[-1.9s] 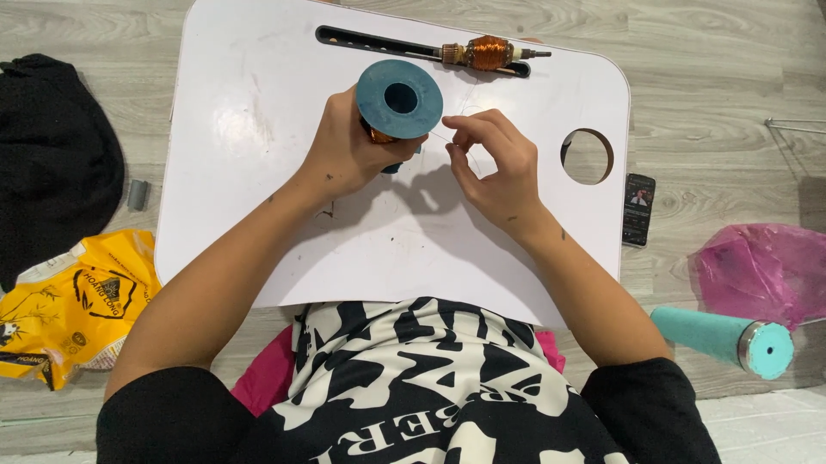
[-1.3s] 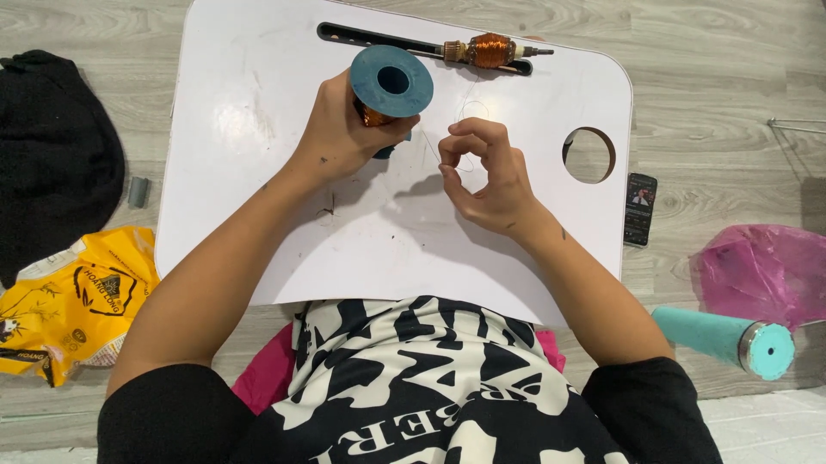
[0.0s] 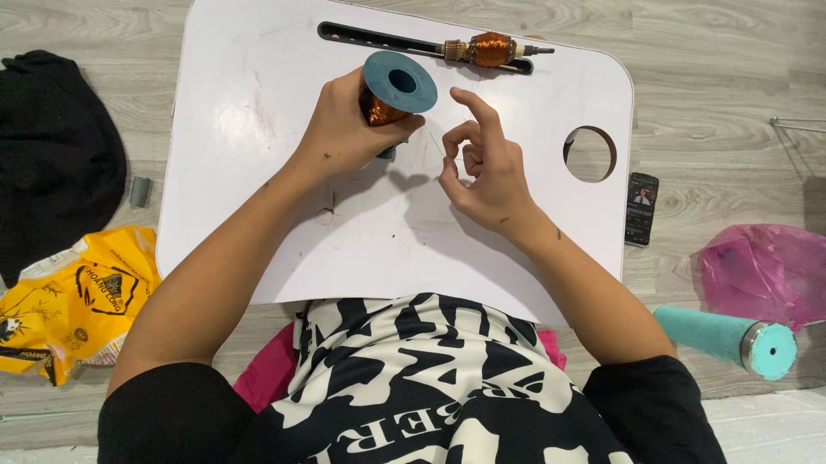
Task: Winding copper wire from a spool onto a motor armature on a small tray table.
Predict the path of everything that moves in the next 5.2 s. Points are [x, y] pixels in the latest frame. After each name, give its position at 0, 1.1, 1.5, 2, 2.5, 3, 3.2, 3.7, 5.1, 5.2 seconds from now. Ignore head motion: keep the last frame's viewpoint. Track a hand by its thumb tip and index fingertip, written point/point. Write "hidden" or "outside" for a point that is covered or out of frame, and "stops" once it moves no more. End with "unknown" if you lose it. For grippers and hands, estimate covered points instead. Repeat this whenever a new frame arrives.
teal spool of copper wire: [388, 103] [398, 126] [418, 145] [434, 167] [432, 171] [408, 129] [399, 121] [395, 122] [415, 145] [413, 143]
thin copper wire strand: [439, 150] [429, 158] [485, 125] [494, 118] [465, 141] [466, 96] [455, 93] [450, 119] [482, 128] [480, 127]
left hand: [419, 126]/[405, 91] [407, 154]/[408, 92] [407, 160]/[431, 124] [417, 156]/[454, 126] [440, 157]/[452, 154] [416, 161]/[422, 124] [414, 159]/[409, 119] [412, 143]/[423, 104] [426, 177]/[428, 151] [425, 174]/[428, 149]
right hand: [452, 165]/[457, 90] [441, 175]/[432, 168] [440, 159]/[435, 160] [464, 142]/[455, 146] [477, 122]/[468, 126] [516, 109]/[512, 62] [486, 132]/[473, 72] [461, 121]/[455, 104] [513, 111]/[514, 105] [511, 109]/[510, 101]

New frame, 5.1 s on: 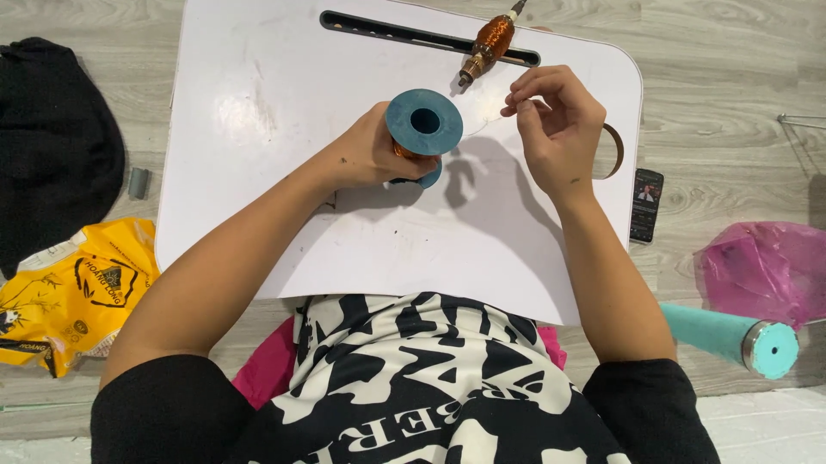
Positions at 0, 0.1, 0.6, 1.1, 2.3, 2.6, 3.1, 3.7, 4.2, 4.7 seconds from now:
thin copper wire strand: [488, 122] [485, 121] [476, 134] [480, 132] [466, 113] [465, 117] [479, 109] [488, 114] [485, 120] [474, 126]
left hand: [430, 173]/[432, 145] [428, 169]/[432, 143] [427, 173]/[450, 133] [428, 174]/[456, 138] [441, 167]/[450, 128] [442, 170]/[451, 129] [432, 178]/[440, 152] [429, 160]/[435, 128] stops
right hand: [519, 105]/[521, 99] [517, 103]/[517, 94] [514, 104]/[504, 91] [499, 100]/[504, 97] [472, 133]/[491, 120] [463, 130]/[469, 124] [517, 88]/[524, 83] [518, 110]/[519, 109] [519, 116]/[557, 140] [495, 128]/[500, 116]

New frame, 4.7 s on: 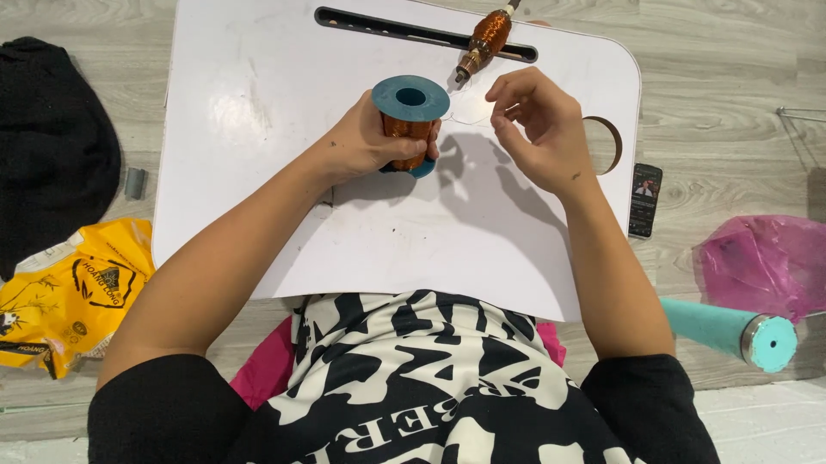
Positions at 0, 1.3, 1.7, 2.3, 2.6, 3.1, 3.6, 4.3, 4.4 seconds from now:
thin copper wire strand: [472, 121] [455, 124] [454, 123] [448, 129] stops
left hand: [426, 155]/[435, 124] [439, 134]/[437, 118] stops
right hand: [493, 123]/[498, 111] [465, 132]/[467, 131] [466, 131]/[467, 128] [461, 134]/[457, 124] [455, 135]/[451, 125] [454, 141]/[451, 140] [452, 142]/[454, 132] [459, 144]/[464, 139] [459, 148]/[464, 143]

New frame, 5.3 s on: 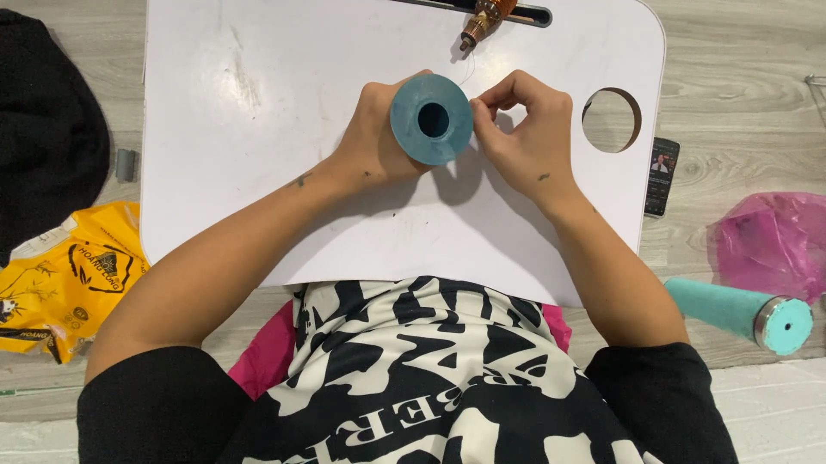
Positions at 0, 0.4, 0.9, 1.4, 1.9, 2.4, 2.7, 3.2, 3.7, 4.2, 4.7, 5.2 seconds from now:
teal spool of copper wire: [425, 124] [411, 105] [412, 107] [403, 94] [380, 77] [378, 80] [380, 83] [376, 78] [376, 76] [382, 80] [384, 83] [391, 92]
thin copper wire strand: [470, 93] [478, 100] [461, 114] [463, 110] [456, 100] [477, 78] [472, 89] [477, 86] [472, 93] [475, 70] [479, 78] [462, 96]
left hand: [458, 146]/[450, 123] [438, 136]/[430, 100] [438, 135]/[431, 104] [433, 116]/[418, 89] [417, 90]/[378, 47] [416, 92]/[396, 71] [418, 99]/[397, 76] [413, 89]/[391, 68] [410, 95]/[373, 41] [417, 95]/[395, 69] [421, 98]/[403, 81] [427, 116]/[407, 94]
right hand: [473, 107]/[480, 112] [491, 105]/[495, 101] [470, 120]/[468, 112] [481, 107]/[478, 98] [465, 138]/[487, 108] [557, 48]/[554, 40] [531, 77]/[534, 37] [522, 88]/[509, 75] [506, 96]/[519, 128] [507, 89]/[522, 21] [574, 59]/[555, 94] [518, 91]/[500, 93]

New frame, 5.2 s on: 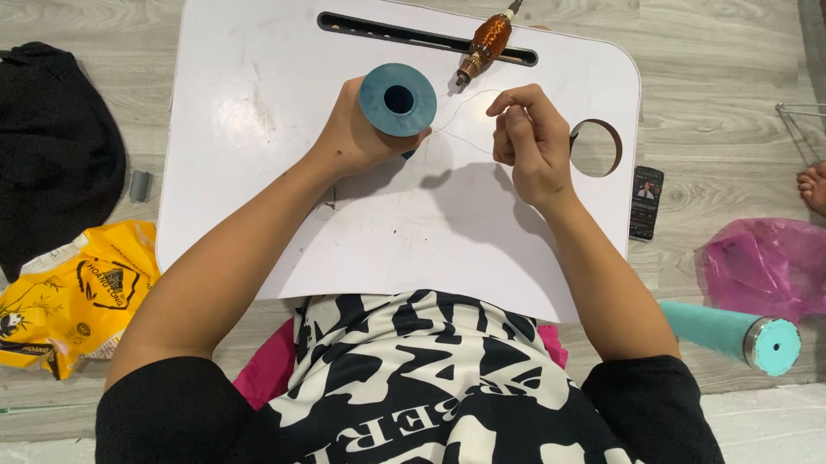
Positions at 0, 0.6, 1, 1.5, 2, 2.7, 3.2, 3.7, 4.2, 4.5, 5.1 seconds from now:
teal spool of copper wire: [394, 111] [370, 102] [353, 83] [331, 71] [337, 77] [333, 134] [311, 114] [323, 101] [328, 96] [331, 93] [338, 87]
thin copper wire strand: [461, 116] [460, 124] [455, 115] [450, 116] [445, 109] [444, 137] [447, 126] [448, 123] [445, 126] [449, 129] [439, 141]
left hand: [427, 134]/[409, 113] [391, 141]/[384, 105] [379, 110]/[368, 82] [368, 83]/[354, 63] [369, 106]/[351, 68] [331, 156]/[359, 139] [342, 98]/[314, 127] [338, 81]/[351, 3] [346, 95]/[347, 101] [373, 107]/[368, 98] [429, 145]/[437, 129]
right hand: [513, 112]/[496, 114] [507, 141]/[493, 148] [501, 142]/[496, 152] [490, 172]/[509, 180] [483, 166]/[487, 169] [483, 156]/[494, 161] [481, 157]/[493, 165] [482, 155]/[493, 164] [483, 156]/[491, 163] [493, 155]/[494, 160] [450, 149]/[450, 158]

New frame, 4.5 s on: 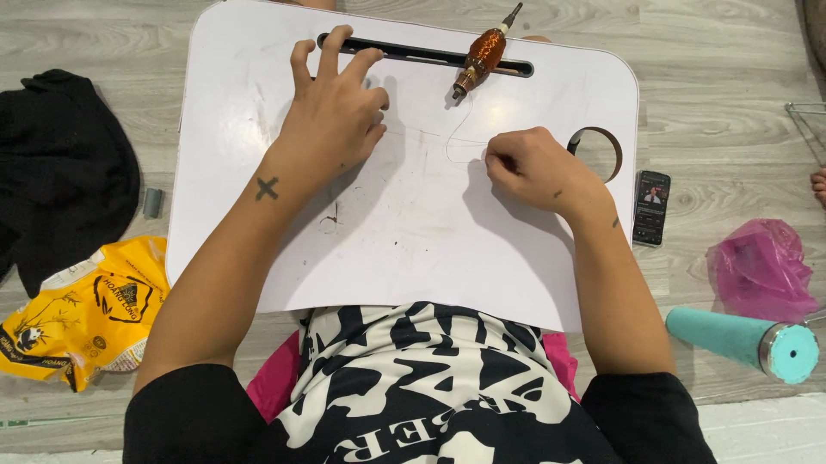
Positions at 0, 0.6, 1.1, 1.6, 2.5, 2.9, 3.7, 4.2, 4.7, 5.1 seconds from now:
teal spool of copper wire: [334, 111] [341, 105] [341, 105] [341, 105] [341, 105] [341, 105] [341, 105] [326, 112] [356, 107] [369, 131]
thin copper wire strand: [452, 140] [441, 153] [438, 149] [436, 152] [437, 143] [438, 125] [438, 158] [438, 158] [420, 142] [407, 131]
left hand: [376, 121]/[372, 113] [431, 157]/[438, 142] [423, 149]/[418, 144] [424, 153]/[424, 146] [416, 142]/[416, 143] [430, 121]/[430, 116] [337, 26]/outside [347, 104]/[305, 130] [373, 96]/[367, 59] [381, 123]/[401, 71]
right hand: [495, 166]/[497, 170] [452, 160]/[453, 169] [455, 155]/[456, 130] [447, 159]/[450, 136] [448, 170]/[443, 133] [462, 165]/[447, 130] [484, 445]/[496, 459] [496, 419]/[527, 452] [443, 158]/[429, 112] [418, 115]/[412, 86]

